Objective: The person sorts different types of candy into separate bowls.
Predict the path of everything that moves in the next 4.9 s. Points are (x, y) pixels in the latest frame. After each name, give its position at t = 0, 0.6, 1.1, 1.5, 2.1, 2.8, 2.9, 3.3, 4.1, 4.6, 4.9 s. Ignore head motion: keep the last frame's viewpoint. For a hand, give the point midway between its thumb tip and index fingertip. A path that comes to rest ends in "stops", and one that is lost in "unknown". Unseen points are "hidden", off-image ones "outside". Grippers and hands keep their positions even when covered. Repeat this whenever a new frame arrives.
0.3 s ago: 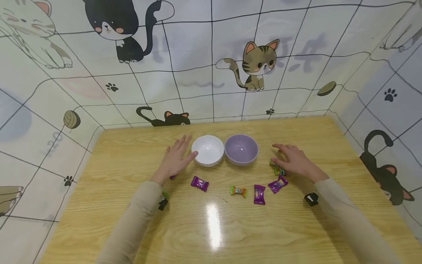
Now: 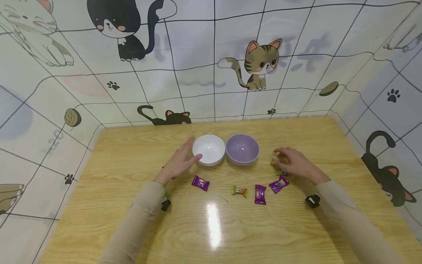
green and orange wrapped candy: (276, 164) (277, 162) (276, 162) (275, 160) (273, 155) (265, 151) (263, 150) (254, 149) (227, 150) (215, 148) (210, 146)
right hand: (277, 158) (280, 162) (279, 162) (278, 160) (276, 156) (268, 152) (266, 151) (257, 150) (231, 151) (219, 149) (213, 146)

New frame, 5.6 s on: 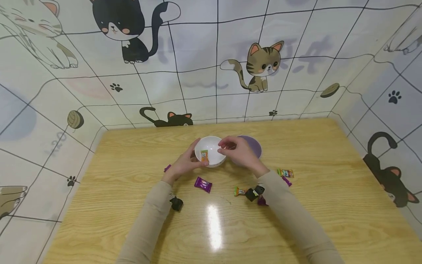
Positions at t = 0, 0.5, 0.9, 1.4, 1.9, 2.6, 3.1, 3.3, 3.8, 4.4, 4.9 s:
green and orange wrapped candy: (286, 173) (286, 173) (286, 173) (286, 173) (286, 173) (284, 173) (284, 173) (283, 172) (283, 169) (284, 161) (267, 153)
right hand: (221, 148) (233, 151) (254, 155) (270, 157) (279, 163) (289, 171) (288, 173) (287, 173) (287, 169) (288, 160) (272, 152)

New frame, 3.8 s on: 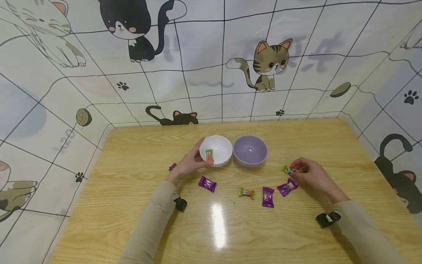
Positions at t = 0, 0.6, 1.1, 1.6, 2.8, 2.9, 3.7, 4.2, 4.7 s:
green and orange wrapped candy: (289, 170) (290, 163) (274, 153) (255, 149) (217, 158) stops
right hand: (294, 171) (295, 162) (278, 153) (261, 148) (228, 147) (229, 148) (239, 156) (247, 165) (249, 180)

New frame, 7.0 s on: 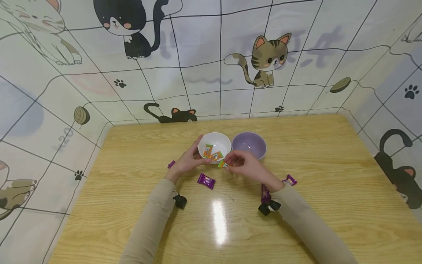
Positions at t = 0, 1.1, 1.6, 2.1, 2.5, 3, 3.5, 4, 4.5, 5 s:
green and orange wrapped candy: (225, 165) (215, 148) stops
green and orange wrapped candy: hidden hidden hidden hidden (166, 193) (166, 193) (166, 193) (167, 194) (173, 185) (183, 170)
left hand: (208, 147) (208, 147) (209, 147) (206, 147) (195, 155) (178, 173) (170, 192) (169, 196) (176, 187) (186, 173)
right hand: (228, 166) (223, 146) (230, 147) (233, 149) (235, 148) (251, 144) (256, 143) (256, 146) unknown

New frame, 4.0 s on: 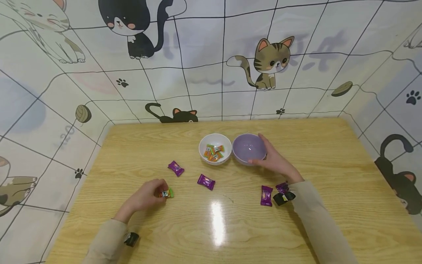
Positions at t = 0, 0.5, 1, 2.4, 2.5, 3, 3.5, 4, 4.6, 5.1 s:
green and orange wrapped candy: (167, 194) (173, 185) (183, 170) (213, 154) stops
left hand: (169, 196) (176, 187) (186, 173) (209, 146) (207, 148) (198, 158) (180, 162) (171, 163) (174, 163) (177, 167)

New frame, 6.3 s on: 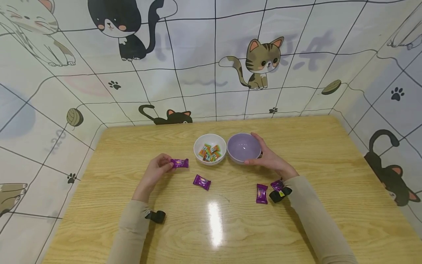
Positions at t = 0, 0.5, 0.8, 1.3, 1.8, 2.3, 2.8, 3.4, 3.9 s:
purple wrapped candy: (179, 163) (188, 160) (197, 155) (216, 148) (239, 155) (244, 153) stops
left hand: (174, 163) (182, 159) (191, 154) (211, 148) (234, 146) (230, 150) (215, 161) (204, 178) (204, 181)

